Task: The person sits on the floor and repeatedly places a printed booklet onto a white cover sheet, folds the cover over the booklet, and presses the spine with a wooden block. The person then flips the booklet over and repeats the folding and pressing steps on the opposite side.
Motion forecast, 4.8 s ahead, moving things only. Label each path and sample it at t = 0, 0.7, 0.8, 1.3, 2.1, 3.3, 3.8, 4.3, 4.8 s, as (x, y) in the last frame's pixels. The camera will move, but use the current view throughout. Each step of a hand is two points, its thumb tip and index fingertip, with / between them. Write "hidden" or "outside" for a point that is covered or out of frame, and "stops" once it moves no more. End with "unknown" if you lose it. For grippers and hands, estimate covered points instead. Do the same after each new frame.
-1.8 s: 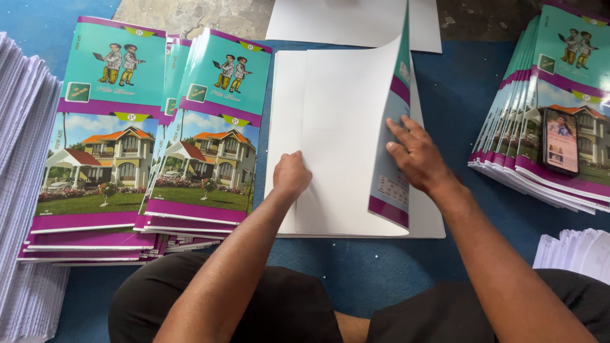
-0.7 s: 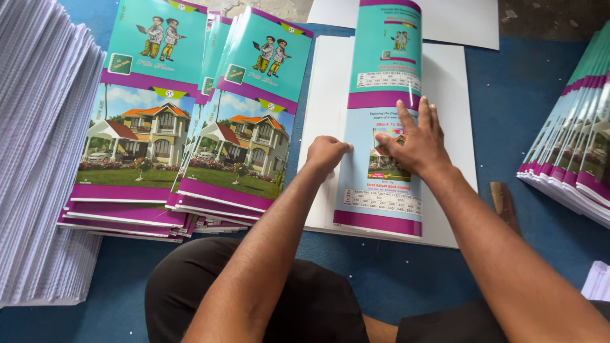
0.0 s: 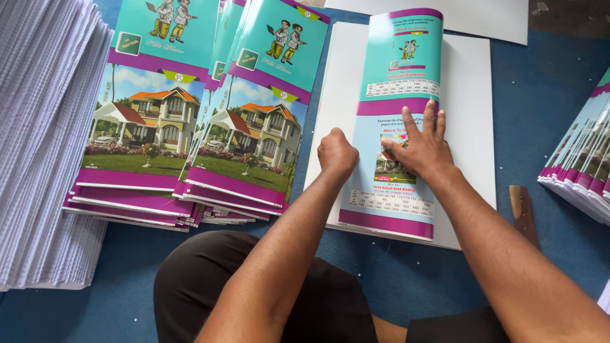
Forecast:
teal and purple printed cover sheet: (396, 122) (396, 125) (396, 125) (388, 122) (385, 116) (386, 109) (387, 109) (387, 111) (384, 121)
dark brown wooden block: (523, 216) (523, 216) (523, 216) (523, 216) (523, 216) (515, 205) (480, 130) (430, 119) (428, 80)
left hand: (349, 150)/(341, 142) (347, 147)/(344, 139) (348, 145)/(349, 133) (364, 151)/(364, 141) (368, 160)/(380, 127) (364, 165)/(382, 124) (365, 163)/(382, 123) (365, 164)/(381, 127) (375, 148)/(380, 133)
right hand: (381, 144)/(405, 109) (379, 146)/(402, 112) (380, 146)/(402, 112) (392, 135)/(408, 106) (387, 139)/(400, 114) (496, 210)/(510, 209) (482, 146)/(475, 136) (431, 140)/(412, 122) (430, 102)/(418, 88)

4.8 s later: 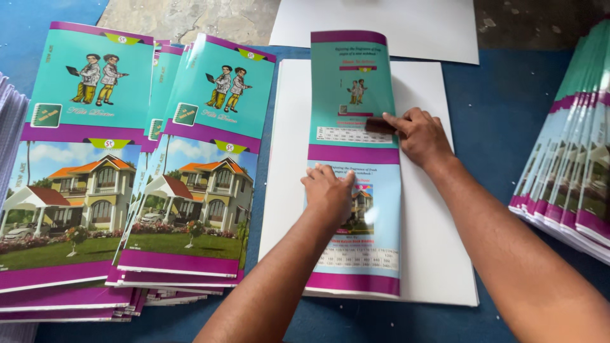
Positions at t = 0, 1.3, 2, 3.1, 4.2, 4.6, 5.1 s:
teal and purple printed cover sheet: (354, 157) (353, 163) (353, 156) (357, 156) (355, 164) (346, 155) (334, 142)
dark brown wooden block: (385, 127) (382, 60) (401, 129) (418, 305) outside (574, 309) hidden
left hand: (347, 190)/(351, 171) (336, 201)/(348, 170) (336, 202)/(351, 168) (346, 190)/(350, 163) (414, 231)/(379, 180) (394, 216)/(393, 180) (362, 186)/(362, 184)
right hand: (400, 131)/(385, 118) (397, 83)/(397, 64) (397, 133)/(388, 117) (403, 245)/(383, 231) (454, 261)/(444, 241) (490, 224)/(501, 217) (440, 226)/(480, 205)

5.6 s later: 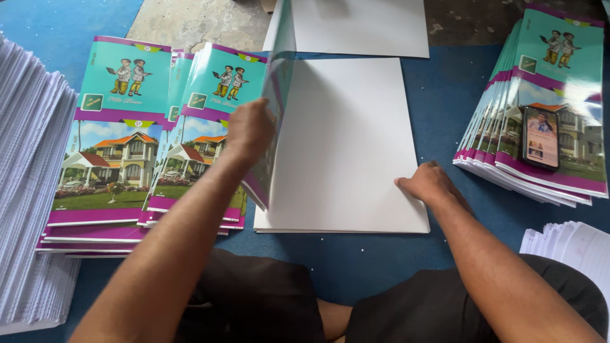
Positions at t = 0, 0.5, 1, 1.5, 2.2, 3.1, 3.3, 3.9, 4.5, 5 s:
teal and purple printed cover sheet: (274, 100) (230, 114) (216, 122) (221, 126) stops
left hand: (263, 115)/(266, 108) (195, 135)/(198, 112) (176, 153)/(179, 130) (201, 147)/(194, 133) (271, 168)/(267, 167) (271, 153)/(267, 157) (273, 152)/(268, 153) (273, 153)/(269, 158) (270, 156)/(262, 150) (277, 169)/(272, 175)
right hand: (396, 182)/(430, 168) (395, 183)/(423, 172) (400, 184)/(417, 184) (401, 185)/(427, 180) (400, 183)/(422, 178) (420, 150)/(419, 152) (414, 153)/(417, 159) (416, 155)/(410, 161) (409, 162)/(409, 156) (411, 161)/(412, 163)

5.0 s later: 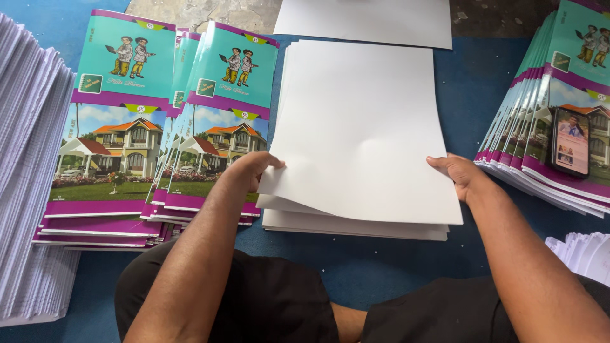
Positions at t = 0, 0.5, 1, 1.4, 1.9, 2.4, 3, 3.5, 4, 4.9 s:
teal and purple printed cover sheet: (360, 131) (363, 135) (359, 131) (362, 127) (364, 126) (363, 125) (355, 114) (344, 107) (336, 111) (339, 118)
left hand: (284, 163)/(278, 168) (279, 165)/(280, 179) (283, 184)/(284, 174) (288, 180)/(281, 166) (283, 169)/(276, 156) (291, 172)/(288, 160) (295, 173)/(294, 159) (311, 156)/(296, 167) (313, 175)/(293, 166) (296, 171)/(296, 165)
right hand: (427, 158)/(426, 159) (429, 178)/(434, 182) (428, 158)/(427, 161) (429, 160)/(429, 160) (437, 157)/(448, 143) (418, 124)/(422, 111) (356, 149)/(358, 125) (326, 160)/(328, 141) (335, 134)/(348, 100) (330, 142)/(349, 110)

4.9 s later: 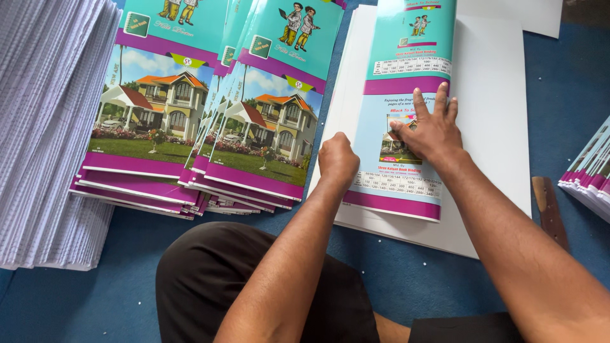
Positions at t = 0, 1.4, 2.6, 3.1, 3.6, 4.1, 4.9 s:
dark brown wooden block: (550, 213) (550, 213) (550, 213) (550, 213) (547, 202) (533, 149) (426, 130)
left hand: (346, 152)/(346, 146) (371, 155)/(369, 143) (381, 110)/(363, 99) (371, 131)/(374, 108) (375, 142)/(380, 103) (374, 146)/(380, 105) (369, 146)/(377, 110)
right hand: (390, 124)/(418, 89) (389, 124)/(413, 95) (410, 106)/(425, 85) (510, 145)/(518, 142) (534, 186)/(555, 169) (535, 163)/(543, 153) (432, 140)/(416, 124)

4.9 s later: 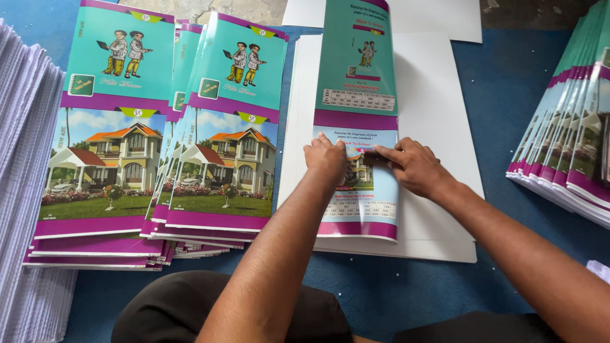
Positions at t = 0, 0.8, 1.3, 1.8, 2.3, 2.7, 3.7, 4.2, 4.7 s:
teal and purple printed cover sheet: (356, 124) (358, 135) (358, 139) (357, 138) (357, 137) (356, 131) stops
dark brown wooden block: (381, 158) (384, 92) (390, 49) (393, 44) (390, 73) (391, 110) (405, 207) (411, 254) (429, 248)
left hand: (335, 175)/(338, 139) (338, 177)/(340, 150) (335, 187)/(337, 150) (329, 195)/(336, 147) (335, 174)/(337, 147) (337, 188)/(339, 143) (342, 185)/(344, 137) (340, 165)/(340, 143) (361, 174)/(357, 161)
right hand: (393, 164)/(375, 150) (395, 110)/(383, 95) (399, 71)/(398, 52) (400, 64)/(405, 46) (396, 96)/(391, 77) (398, 126)/(384, 111) (409, 204)/(390, 189) (415, 232)/(393, 220) (425, 233)/(414, 218)

